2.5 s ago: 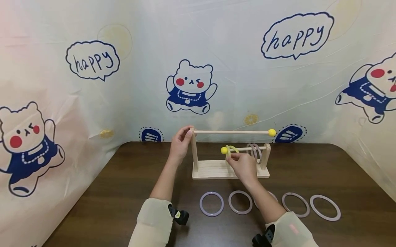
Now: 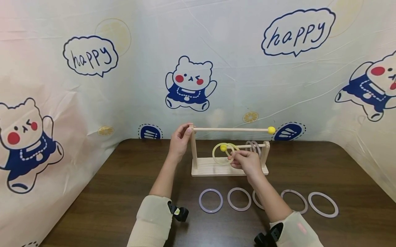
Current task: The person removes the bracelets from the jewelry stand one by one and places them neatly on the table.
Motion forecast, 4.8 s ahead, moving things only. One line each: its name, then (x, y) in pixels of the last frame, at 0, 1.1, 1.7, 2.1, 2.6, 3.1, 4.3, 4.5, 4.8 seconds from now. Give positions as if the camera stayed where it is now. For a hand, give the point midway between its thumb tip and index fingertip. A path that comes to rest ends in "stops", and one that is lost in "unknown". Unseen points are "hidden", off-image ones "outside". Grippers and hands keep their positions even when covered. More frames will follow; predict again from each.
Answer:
pale yellow-green bracelet: (223, 154) (220, 161) (218, 167) (217, 173) (216, 178) (218, 188) (212, 209) (212, 212) (211, 216)
right hand: (227, 155) (224, 161) (221, 166) (220, 172) (219, 177) (221, 186) (215, 204) (214, 207) (213, 210)

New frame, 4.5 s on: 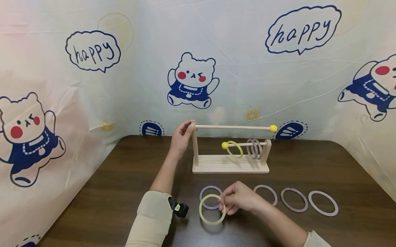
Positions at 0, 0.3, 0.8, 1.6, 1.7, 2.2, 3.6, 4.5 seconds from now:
pale yellow-green bracelet: (213, 209) (212, 213) (213, 220) (215, 228) (216, 229) (214, 234) stops
right hand: (215, 204) (214, 207) (216, 213) (215, 220) (215, 221) (214, 221) (234, 151) (233, 150)

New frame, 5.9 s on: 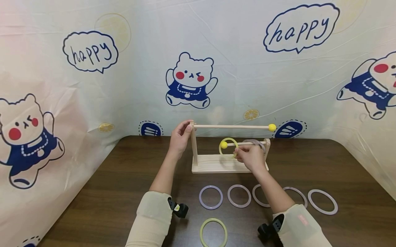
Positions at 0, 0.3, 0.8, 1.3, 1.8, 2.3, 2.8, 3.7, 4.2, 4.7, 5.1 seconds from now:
yellow bracelet: (229, 148) (226, 147) (224, 150) (224, 154) (226, 159) (225, 169) (230, 174) (240, 189) (243, 199) (248, 207) (248, 218)
right hand: (230, 149) (229, 149) (228, 151) (228, 155) (229, 159) (229, 167) (233, 174) (243, 187) (247, 199) (252, 206) (252, 215)

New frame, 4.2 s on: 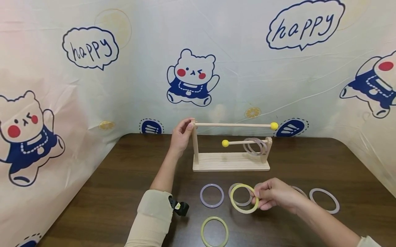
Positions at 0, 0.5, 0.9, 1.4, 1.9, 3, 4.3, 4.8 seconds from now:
yellow bracelet: (244, 198) (249, 206) (249, 217) (249, 224) stops
right hand: (249, 198) (254, 205) (253, 214) (253, 219) (252, 222) (253, 219) (251, 192) (256, 168)

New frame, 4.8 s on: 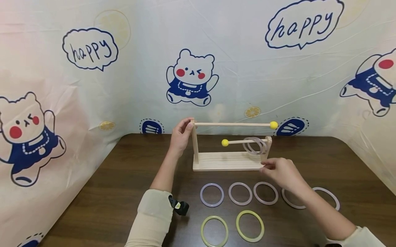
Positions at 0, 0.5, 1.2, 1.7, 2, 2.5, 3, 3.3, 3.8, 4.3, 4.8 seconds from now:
translucent mauve bracelet: (252, 145) (252, 145) (252, 145) (252, 145) (251, 145) (249, 145) (246, 144) (243, 144) (238, 144) (233, 144) (228, 144)
right hand: (255, 167) (260, 148) (258, 150) (255, 148) (253, 147) (248, 145) (245, 144) (242, 145) (237, 145) (231, 144) (227, 145)

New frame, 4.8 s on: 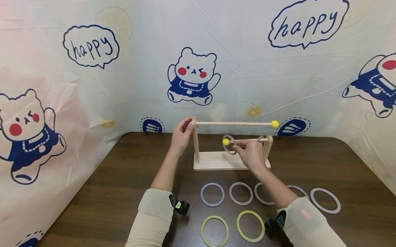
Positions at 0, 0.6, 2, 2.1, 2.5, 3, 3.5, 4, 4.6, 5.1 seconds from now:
translucent mauve bracelet: (230, 144) (228, 145) (235, 162) (237, 162) (244, 166) (252, 170) (263, 175) (271, 180) (275, 181) (277, 187)
right hand: (228, 145) (228, 145) (239, 161) (240, 161) (247, 165) (256, 168) (266, 174) (275, 179) (280, 180) (281, 185)

